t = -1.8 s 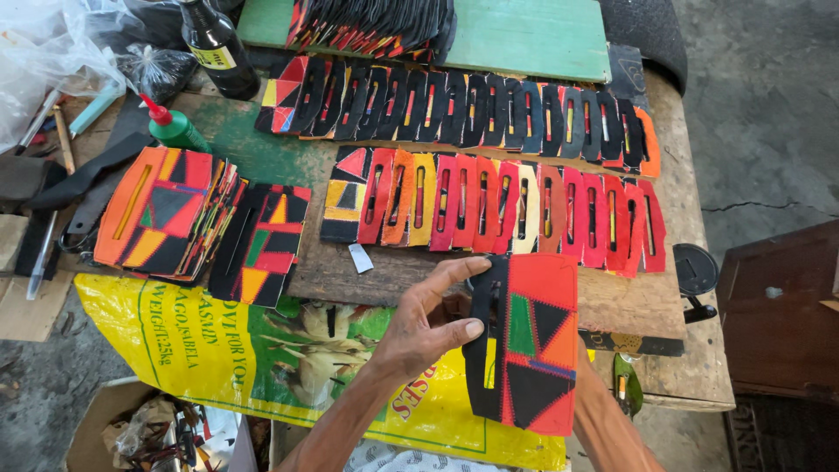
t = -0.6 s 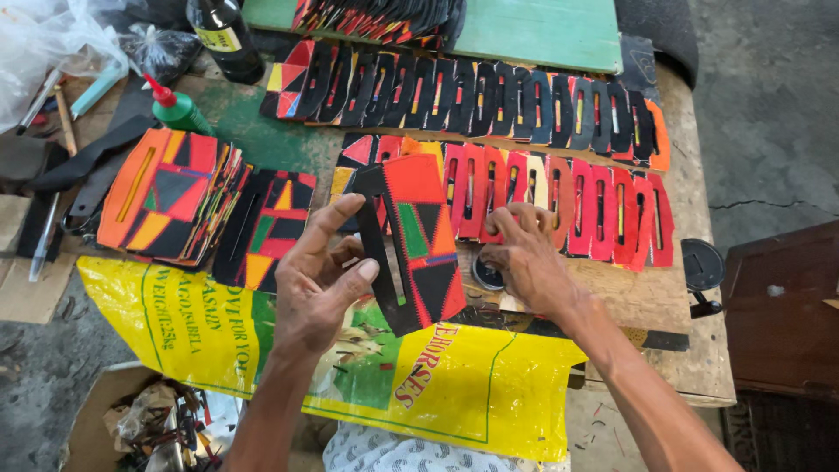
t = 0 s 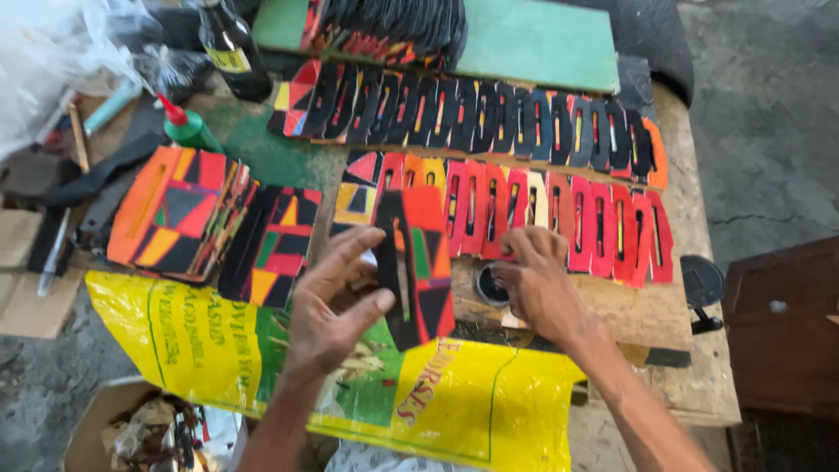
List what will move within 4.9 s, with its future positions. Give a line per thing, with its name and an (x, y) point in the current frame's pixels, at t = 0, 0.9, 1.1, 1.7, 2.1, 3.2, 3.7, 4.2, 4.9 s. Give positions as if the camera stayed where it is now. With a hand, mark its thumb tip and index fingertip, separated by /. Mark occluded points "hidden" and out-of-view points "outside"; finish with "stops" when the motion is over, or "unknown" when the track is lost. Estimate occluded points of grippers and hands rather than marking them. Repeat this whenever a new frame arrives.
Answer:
red and black patchwork pouch panel with green patch: (416, 266) (526, 321) (531, 324) (532, 327) (537, 321) (546, 305) (550, 297) (553, 289) (576, 330)
left hand: (387, 297)/(377, 238) (482, 337)/(481, 268) (488, 337)/(486, 268) (488, 339)/(489, 267) (491, 334)/(492, 264) (498, 341)/(501, 255) (496, 333)/(501, 251) (504, 321)/(487, 283) (498, 313)/(502, 301)
right hand: (504, 282)/(500, 275) (521, 292)/(508, 270) (521, 290)/(508, 270) (526, 290)/(512, 275) (526, 291)/(514, 272) (522, 302)/(508, 285) (520, 302)/(508, 284) (526, 315)/(535, 282) (530, 311)/(538, 284)

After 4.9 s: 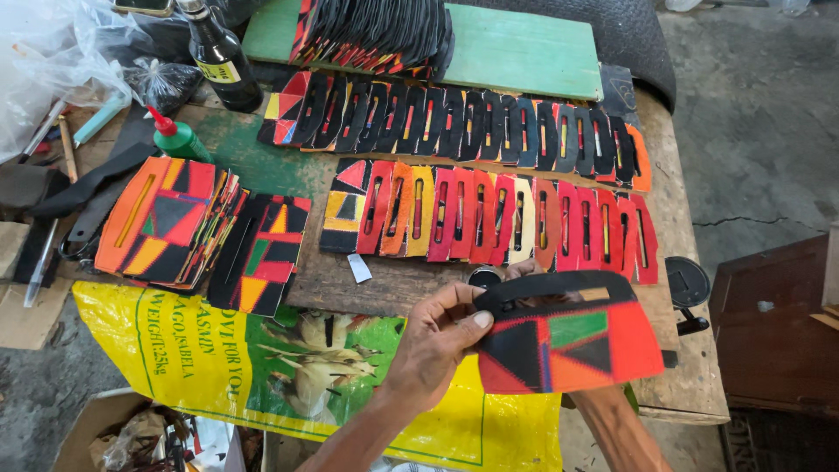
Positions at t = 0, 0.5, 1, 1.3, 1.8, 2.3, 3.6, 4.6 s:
red and black patchwork pouch panel with green patch: (564, 333) (544, 368) (504, 370) (499, 367) (478, 325) (298, 115) (310, 86) (302, 91)
left hand: (487, 318)/(491, 306) (481, 318)/(489, 298) (488, 307)/(498, 291) (488, 298)/(498, 283) (451, 263)/(462, 246) (243, 99)/(235, 66) (305, 110)/(304, 98) (285, 111)/(284, 101)
right hand: (521, 315)/(528, 289) (514, 332)/(501, 315) (520, 327)/(504, 307) (519, 335)/(504, 310) (560, 324)/(532, 311) (559, 319)/(547, 304) (556, 317)/(554, 306) (562, 322)/(557, 311)

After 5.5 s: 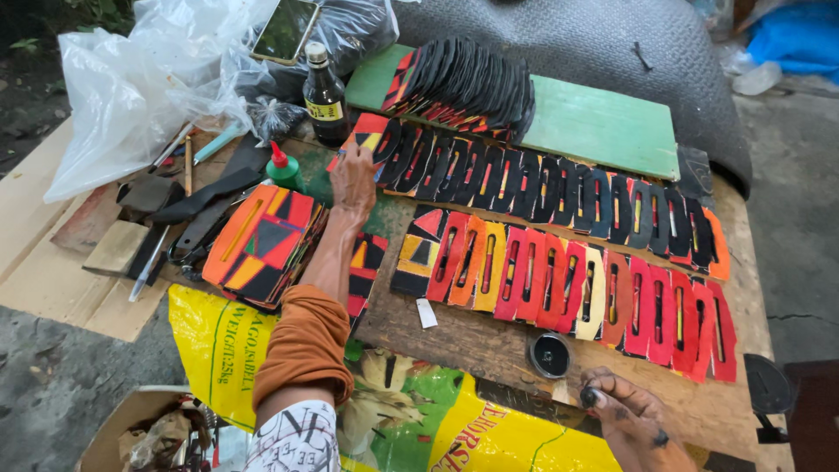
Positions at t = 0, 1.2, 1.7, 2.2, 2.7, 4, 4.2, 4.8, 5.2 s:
red and black patchwork pouch panel with green patch: (370, 142) (346, 146) stops
black patchwork pouch panel with yellow triangles: (366, 273) (327, 293) (304, 277) (315, 416) (324, 438) (331, 433) (332, 432) (329, 411) (314, 406)
small black dye dauber: (589, 396) hidden hidden (466, 357) hidden hidden hidden hidden hidden
left hand: (366, 165)/(366, 157) (334, 279)/(363, 240) (317, 280)/(305, 256) (358, 438)/(344, 364) (376, 462)/(375, 399) (378, 459)/(379, 391) (380, 456)/(380, 387) (383, 435)/(379, 368) (379, 426)/(370, 357)
right hand: (603, 403)/(596, 390) (546, 358)/(534, 348) (559, 362)/(551, 351) (475, 363)/(475, 355) (421, 386)/(410, 355) (432, 368)/(423, 351) (432, 367)/(421, 347) (432, 394)/(422, 376) (427, 401)/(416, 384)

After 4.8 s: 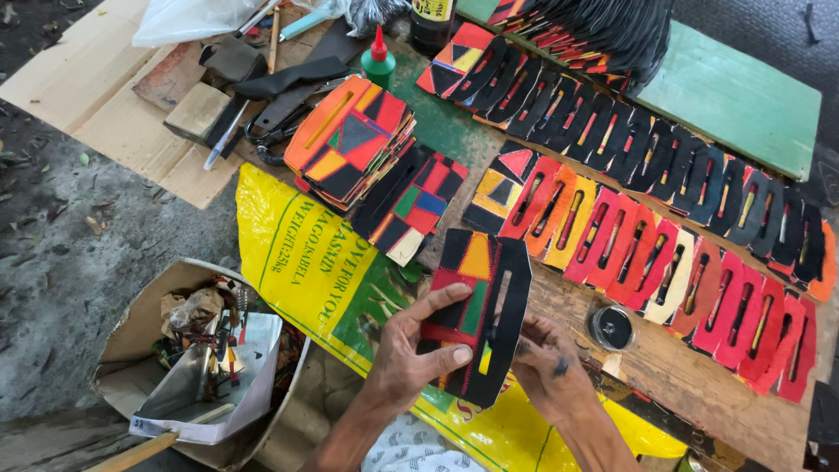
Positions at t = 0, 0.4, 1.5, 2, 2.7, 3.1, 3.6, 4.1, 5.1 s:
black patchwork pouch panel with yellow triangles: (475, 316) (473, 304) (506, 286) (532, 297) (561, 315) (558, 280) (592, 372) (585, 356) (592, 355)
left hand: (468, 357)/(468, 295) (469, 348)/(464, 282) (476, 353)/(490, 267) (479, 347)/(492, 280) (487, 336)/(488, 296) (485, 315)/(487, 278) (493, 331)/(504, 295) (502, 305)/(499, 280) (516, 325)/(520, 280)
right hand: (508, 334)/(498, 315) (504, 339)/(492, 321) (529, 338)/(515, 322) (542, 343)/(513, 314) (526, 340)/(524, 303) (518, 335)/(509, 304) (604, 328)/(591, 301) (585, 326)/(572, 301) (591, 333)/(574, 307)

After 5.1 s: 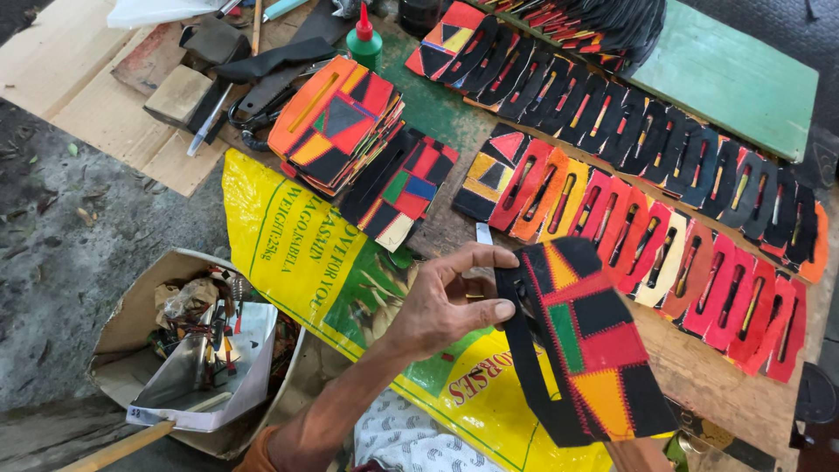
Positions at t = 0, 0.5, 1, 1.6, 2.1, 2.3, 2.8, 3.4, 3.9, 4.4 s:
black patchwork pouch panel with yellow triangles: (583, 341) (557, 348) (549, 357) (554, 337) (563, 338) (558, 331) (568, 320) (576, 317) (584, 320) (586, 311)
left hand: (508, 312)/(512, 266) (502, 323)/(517, 264) (498, 322)/(519, 266) (499, 311)/(509, 261) (512, 326)/(526, 256) (506, 319)/(519, 250) (513, 329)/(526, 263) (512, 340)/(525, 267) (522, 344)/(534, 265) (525, 344)/(540, 257)
right hand: (583, 319)/(567, 293) (560, 306)/(544, 285) (552, 301)/(534, 281) (550, 303)/(532, 285) (556, 301)/(536, 282) (555, 301)/(535, 284) (568, 303)/(545, 284) (578, 299)/(555, 285) (593, 296)/(568, 271) (581, 296)/(560, 273)

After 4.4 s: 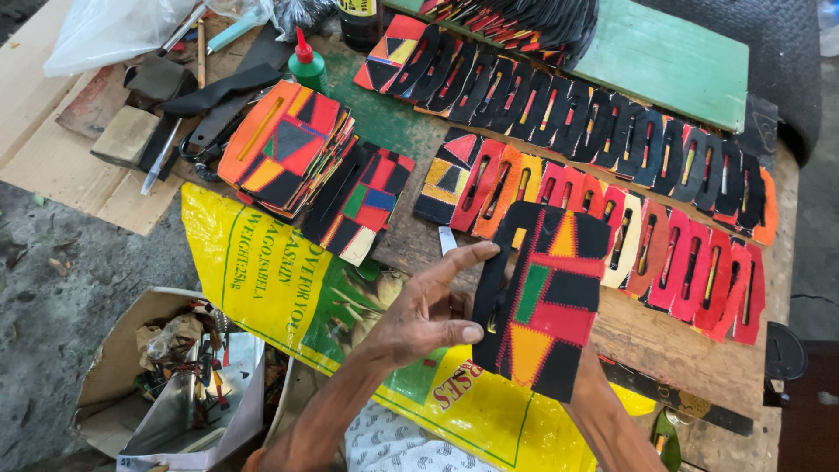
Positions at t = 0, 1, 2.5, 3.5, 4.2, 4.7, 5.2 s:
black patchwork pouch panel with yellow triangles: (540, 299) (550, 302) (549, 378) (512, 363) (507, 353) (461, 134) (452, 22)
small black dye dauber: hidden hidden hidden hidden hidden (595, 326) (610, 343)
left hand: (484, 339)/(494, 251) (486, 341)/(504, 246) (510, 309)/(515, 294) (509, 284)/(515, 274) (498, 284)/(507, 272) (421, 112)/(425, 87) (418, 1)/outside
right hand: (542, 284)/(521, 265) (541, 302)/(520, 281) (539, 314)/(526, 303) (537, 335)/(524, 316) (545, 318)/(538, 310) (604, 328)/(603, 322) (615, 344)/(613, 341)

